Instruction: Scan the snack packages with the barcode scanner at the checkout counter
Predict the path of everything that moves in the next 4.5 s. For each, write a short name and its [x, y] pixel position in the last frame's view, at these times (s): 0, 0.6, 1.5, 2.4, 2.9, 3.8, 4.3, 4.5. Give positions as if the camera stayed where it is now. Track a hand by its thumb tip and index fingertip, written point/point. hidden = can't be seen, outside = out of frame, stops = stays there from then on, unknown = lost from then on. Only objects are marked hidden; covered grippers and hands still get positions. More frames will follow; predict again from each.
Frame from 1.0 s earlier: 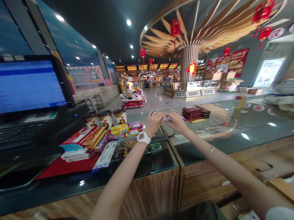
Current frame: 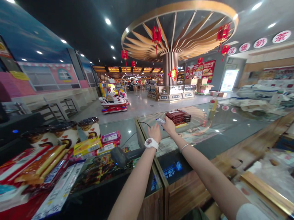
white and blue snack stick packet: [161, 121] [160, 126] [159, 124] [161, 129] stops
white and blue snack stick packet: [66, 188] [66, 188] [66, 188] [66, 188] [66, 188] [72, 191] [77, 195] [78, 195]
left hand: [157, 131]/[160, 127] [161, 138]/[160, 134] [160, 137]/[160, 133] [139, 146]/[138, 135] [83, 193]/[85, 176] [78, 203]/[79, 192] [76, 206]/[76, 202] [77, 204]/[77, 198]
right hand: [165, 123]/[165, 120] [164, 126]/[163, 125] [160, 130]/[157, 127] [146, 137]/[142, 127] [108, 178]/[96, 164] [96, 180]/[80, 180] [95, 181]/[83, 186] [94, 182]/[84, 187]

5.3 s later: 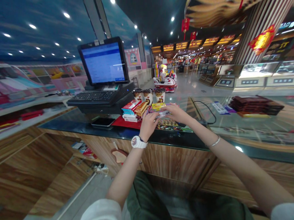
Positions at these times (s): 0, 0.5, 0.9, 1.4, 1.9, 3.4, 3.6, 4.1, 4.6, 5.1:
black barcode scanner: [201, 123] [201, 123] [201, 123] [201, 123] [182, 118] [195, 101] [195, 101] [195, 102] [193, 103] [182, 111]
white and blue snack stick packet: [161, 114] [181, 102] [187, 98] [186, 97] [182, 97] [175, 95] [175, 95] [175, 95] stops
left hand: [159, 119]/[160, 116] [177, 106]/[179, 105] [182, 101]/[184, 101] [178, 101]/[180, 101] [175, 101]/[177, 101] [169, 99]/[171, 99] stops
right hand: [166, 116]/[159, 110] [184, 105]/[180, 100] [193, 101]/[191, 96] [195, 102]/[193, 96] [187, 127]/[183, 111] [195, 108]/[194, 103] [195, 108]/[193, 103] [195, 109]/[193, 104] [193, 111]/[192, 103] [186, 119]/[183, 110]

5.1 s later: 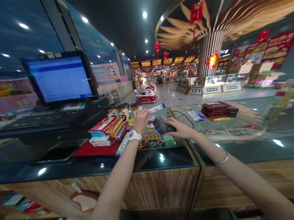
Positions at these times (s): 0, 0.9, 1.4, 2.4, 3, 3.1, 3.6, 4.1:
black barcode scanner: [162, 126] [159, 133] stops
white and blue snack stick packet: [155, 109] [161, 112] [164, 115] [187, 105] [193, 106] [193, 108] [192, 112] [192, 113]
left hand: [149, 115]/[151, 114] [156, 117]/[158, 116] [160, 118]/[163, 118] [184, 113]/[190, 109] [189, 116]/[195, 110] [188, 117]/[193, 113] [190, 121]/[195, 118] [192, 124]/[195, 118]
right hand: [167, 134]/[163, 125] [164, 140]/[160, 131] [172, 121]/[167, 113] [193, 113]/[190, 106] [196, 110]/[197, 105] [196, 111]/[198, 107] [197, 114]/[196, 112] [198, 115]/[196, 115]

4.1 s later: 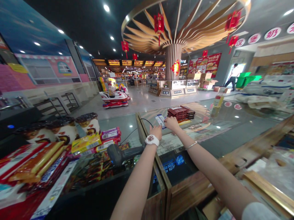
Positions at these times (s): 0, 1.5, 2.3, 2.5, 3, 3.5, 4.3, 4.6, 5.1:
white and blue snack stick packet: [57, 188] [57, 188] [57, 188] [65, 190] [66, 195] [71, 193] [75, 170] [100, 151] [124, 129]
left hand: [161, 134]/[163, 127] [130, 152]/[134, 138] [62, 205]/[67, 187] [62, 207]/[63, 192] [65, 208]/[72, 198] [68, 206]/[69, 207] [70, 180]/[77, 167] [96, 156]/[102, 149] [120, 134]/[125, 129]
right hand: [166, 123]/[165, 123] [142, 145]/[136, 131] [79, 186]/[61, 178] [79, 184]/[63, 178] [87, 182]/[74, 181] [84, 183]/[78, 186] [85, 168]/[79, 164] [106, 151]/[102, 146] [129, 132]/[127, 127]

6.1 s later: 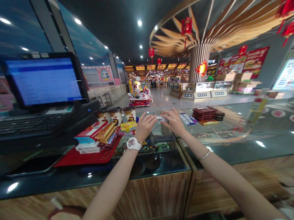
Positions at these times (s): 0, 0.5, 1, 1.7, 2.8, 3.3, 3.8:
black barcode scanner: [152, 138] [152, 138] [152, 138] [152, 138] [166, 120] stops
white and blue snack stick packet: [159, 119] [158, 118] [152, 116] [151, 117] [147, 116] stops
left hand: [154, 123]/[159, 120] [153, 122]/[157, 120] [147, 121]/[151, 118] [147, 121]/[150, 118] [143, 120]/[145, 118] stops
right hand: [161, 121]/[160, 117] [162, 121]/[161, 116] [162, 138]/[158, 128] [158, 146]/[155, 138] [168, 126]/[166, 122] stops

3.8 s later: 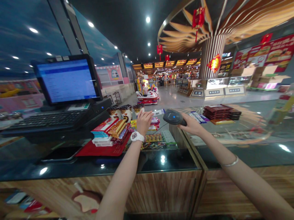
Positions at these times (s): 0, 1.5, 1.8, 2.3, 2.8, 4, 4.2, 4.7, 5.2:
black barcode scanner: [174, 118] [162, 139] [171, 128] stops
white and blue snack stick packet: [155, 113] [161, 114] [164, 115] [169, 117] [178, 112] [193, 111] [194, 113] [193, 114] [192, 115]
left hand: [152, 116]/[154, 115] [157, 118]/[160, 116] [159, 119]/[162, 117] [164, 121]/[166, 119] [177, 114]/[180, 113] [190, 122]/[193, 118] [192, 126]/[194, 120] [196, 126]/[196, 120] [191, 125]/[195, 120]
right hand: [177, 125]/[174, 119] [169, 143]/[161, 135] [173, 124]/[170, 117] [176, 121]/[172, 115] [188, 117]/[185, 113] [196, 115]/[197, 112] [196, 116]/[197, 113] [195, 117]/[196, 117] [197, 120]/[194, 119]

